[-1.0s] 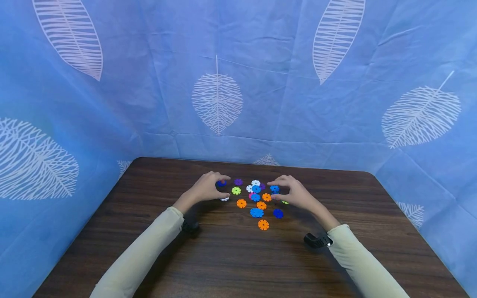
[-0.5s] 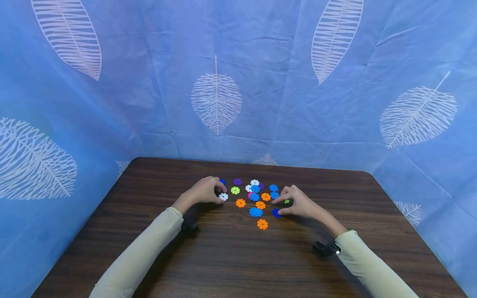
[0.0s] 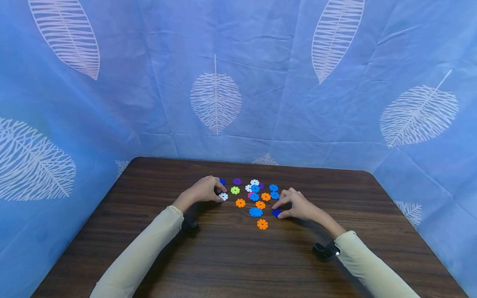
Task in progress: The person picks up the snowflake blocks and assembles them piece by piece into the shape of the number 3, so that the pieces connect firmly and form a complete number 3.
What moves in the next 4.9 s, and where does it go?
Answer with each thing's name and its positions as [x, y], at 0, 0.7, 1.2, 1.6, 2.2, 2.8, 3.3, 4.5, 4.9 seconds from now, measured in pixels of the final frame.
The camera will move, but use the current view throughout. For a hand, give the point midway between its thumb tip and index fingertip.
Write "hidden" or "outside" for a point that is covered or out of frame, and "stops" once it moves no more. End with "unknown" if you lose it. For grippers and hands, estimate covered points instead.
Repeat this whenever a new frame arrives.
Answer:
white snowflake block: [224, 196] [225, 196] [229, 194] [238, 184] [246, 180] stops
dark blue snowflake block: [277, 213] [277, 212] [273, 203] [267, 188] [261, 180] [257, 180] [255, 179] stops
left hand: [230, 198] [231, 197] [235, 192] [244, 182] [250, 179] stops
right hand: [280, 213] [281, 213] [276, 201] [271, 186] [266, 179] [263, 179] [262, 180] [260, 180] [257, 180]

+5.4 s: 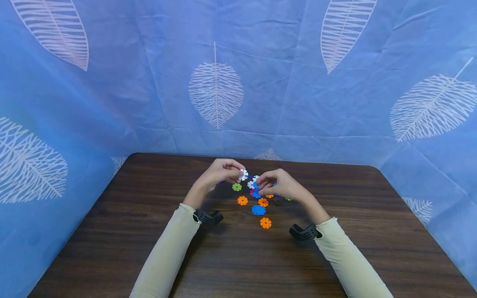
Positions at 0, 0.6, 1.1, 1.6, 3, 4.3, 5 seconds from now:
dark blue snowflake block: [248, 177] [249, 182] [249, 184] [250, 184] [248, 171] stops
orange snowflake block: [263, 202] [263, 202] [263, 202] [267, 203] [259, 170] stops
right hand: [264, 188] [267, 201] [267, 204] [270, 202] [265, 169] stops

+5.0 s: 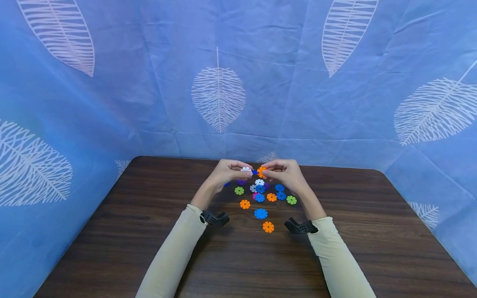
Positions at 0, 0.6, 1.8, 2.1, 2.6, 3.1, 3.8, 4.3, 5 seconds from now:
white snowflake block: [247, 171] [248, 172] [245, 179] [241, 176] [238, 176] stops
orange snowflake block: [262, 172] [263, 172] [259, 173] [255, 169] [253, 170] [255, 173] [254, 173] [252, 170] [250, 164]
orange snowflake block: [268, 227] [268, 227] [268, 227] [268, 227] [268, 227] [267, 227] [266, 223] [264, 211] [261, 174]
right hand: [268, 169] [269, 170] [265, 169] [263, 174] [266, 208] [270, 226] [271, 224] [268, 210] [266, 174]

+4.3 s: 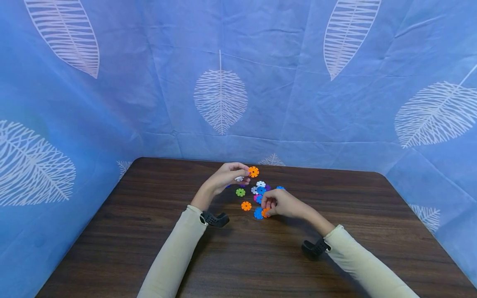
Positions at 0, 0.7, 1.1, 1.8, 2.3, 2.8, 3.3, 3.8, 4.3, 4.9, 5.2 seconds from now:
orange snowflake block: [253, 171] [252, 166] [251, 165] [249, 168] [250, 171] [251, 171] [253, 170] [249, 169] stops
orange snowflake block: [266, 213] [262, 176] [262, 166] [258, 169] [258, 170] [258, 171] [259, 170] [257, 169] stops
left hand: [255, 172] [253, 167] [253, 166] [254, 168] [254, 169] [255, 170] [256, 168] [254, 168] stops
right hand: [270, 212] [267, 175] [267, 167] [265, 169] [263, 171] [264, 172] [263, 171] [261, 170] [262, 194] [262, 212] [262, 213]

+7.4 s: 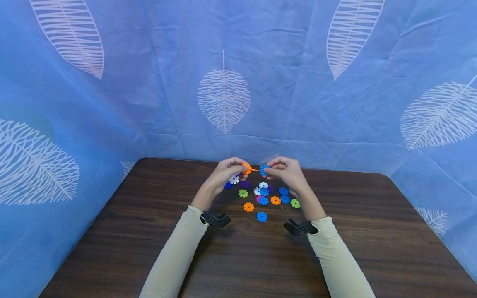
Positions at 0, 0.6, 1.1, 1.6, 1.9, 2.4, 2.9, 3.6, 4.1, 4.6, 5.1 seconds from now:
orange snowflake block: [247, 169] [247, 169] [246, 166] [245, 166] [246, 167] [248, 167] [247, 165] [247, 174] [241, 170] [237, 168] [237, 168]
light blue snowflake block: [265, 171] [263, 173] [262, 172] [262, 172] [262, 174] [263, 173] [262, 170] [261, 172] [257, 170] [253, 166] [252, 166]
right hand: [271, 168] [269, 169] [268, 169] [268, 169] [268, 171] [269, 171] [268, 166] [267, 167] [265, 167] [264, 188] [265, 208]

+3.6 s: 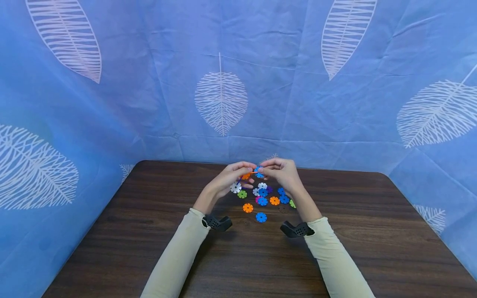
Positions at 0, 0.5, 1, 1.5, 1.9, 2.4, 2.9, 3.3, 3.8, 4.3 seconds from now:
orange snowflake block: [245, 175] [240, 171] [236, 169] [235, 169] [236, 170] [236, 171] [236, 173] stops
light blue snowflake block: [259, 172] [255, 170] [251, 167] [251, 167] [251, 167] [251, 168] [249, 166] stops
light blue snowflake block: [261, 217] [261, 217] [261, 217] [261, 217] [260, 217] [260, 217] [260, 218] [259, 214] [256, 188] [258, 168]
left hand: [261, 169] [259, 169] [253, 166] stops
right hand: [265, 167] [263, 168] [262, 188] [263, 208] [263, 215] [264, 218] [264, 218] [262, 213] [261, 186] [265, 168]

